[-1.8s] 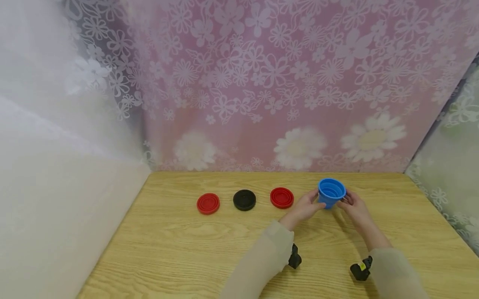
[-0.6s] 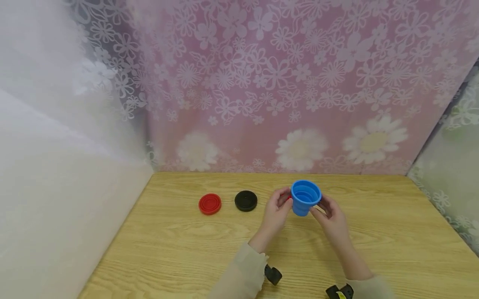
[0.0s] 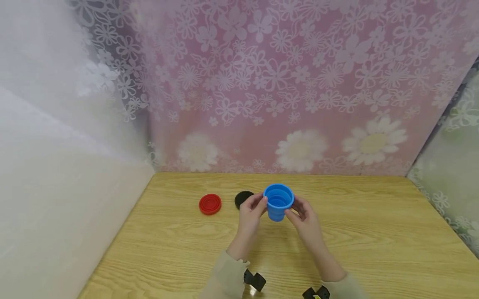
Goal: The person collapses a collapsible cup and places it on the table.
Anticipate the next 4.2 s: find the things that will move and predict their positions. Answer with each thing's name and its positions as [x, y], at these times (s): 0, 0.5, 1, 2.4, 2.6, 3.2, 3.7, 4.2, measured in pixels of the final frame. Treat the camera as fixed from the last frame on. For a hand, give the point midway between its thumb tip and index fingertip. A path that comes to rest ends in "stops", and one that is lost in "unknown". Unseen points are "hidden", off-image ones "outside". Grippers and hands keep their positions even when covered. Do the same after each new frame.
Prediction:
blue collapsible cup: [278, 202] [272, 202] [273, 202] [274, 223] [274, 223] [272, 204] [275, 201] [279, 205]
left hand: [272, 195] [263, 195] [265, 197] [273, 208] [273, 207] [269, 197] stops

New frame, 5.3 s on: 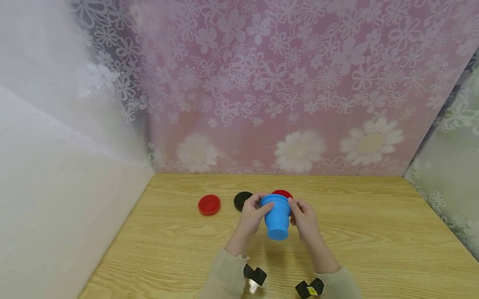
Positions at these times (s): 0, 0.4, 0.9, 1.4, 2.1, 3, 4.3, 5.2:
blue collapsible cup: [277, 217] [279, 218] [280, 219] [278, 218] [280, 211] [274, 203] [278, 195] [276, 192]

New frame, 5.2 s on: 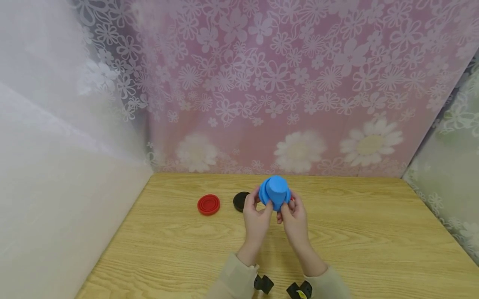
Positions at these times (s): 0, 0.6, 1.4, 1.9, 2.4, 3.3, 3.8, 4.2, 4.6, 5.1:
blue collapsible cup: [275, 193] [279, 192] [274, 191] [274, 193] [274, 196] [276, 208] stops
left hand: [271, 193] [274, 194] [269, 189] [268, 190] [268, 189] [279, 203] [277, 201] [276, 198] [275, 198] [272, 196]

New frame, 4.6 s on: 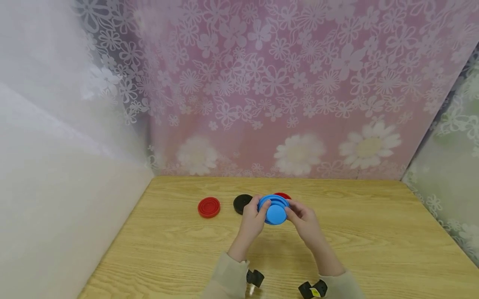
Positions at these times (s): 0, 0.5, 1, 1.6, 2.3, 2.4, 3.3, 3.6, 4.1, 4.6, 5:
left hand: [275, 200] [272, 198] [272, 197] [272, 195] [271, 195] [271, 197] [269, 195] [266, 192] [268, 201] [264, 196] [266, 193]
right hand: [288, 204] [287, 202] [293, 196] [291, 196] [291, 199] [292, 199] [291, 197] [288, 200] [291, 199] [289, 198] [287, 199]

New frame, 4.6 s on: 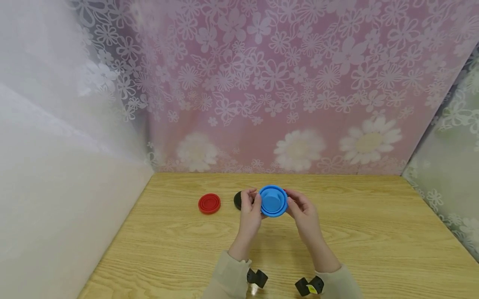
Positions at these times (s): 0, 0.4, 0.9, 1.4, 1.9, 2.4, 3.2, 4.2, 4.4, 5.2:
blue collapsible cup: [273, 201] [272, 200] [278, 210] [277, 213] [274, 214] [277, 211] [277, 205] stops
left hand: [264, 192] [266, 189] [275, 198] [280, 200] [277, 200] [277, 199] [270, 200] stops
right hand: [290, 194] [288, 195] [287, 196] [285, 200] [282, 201] [288, 197] [293, 199] stops

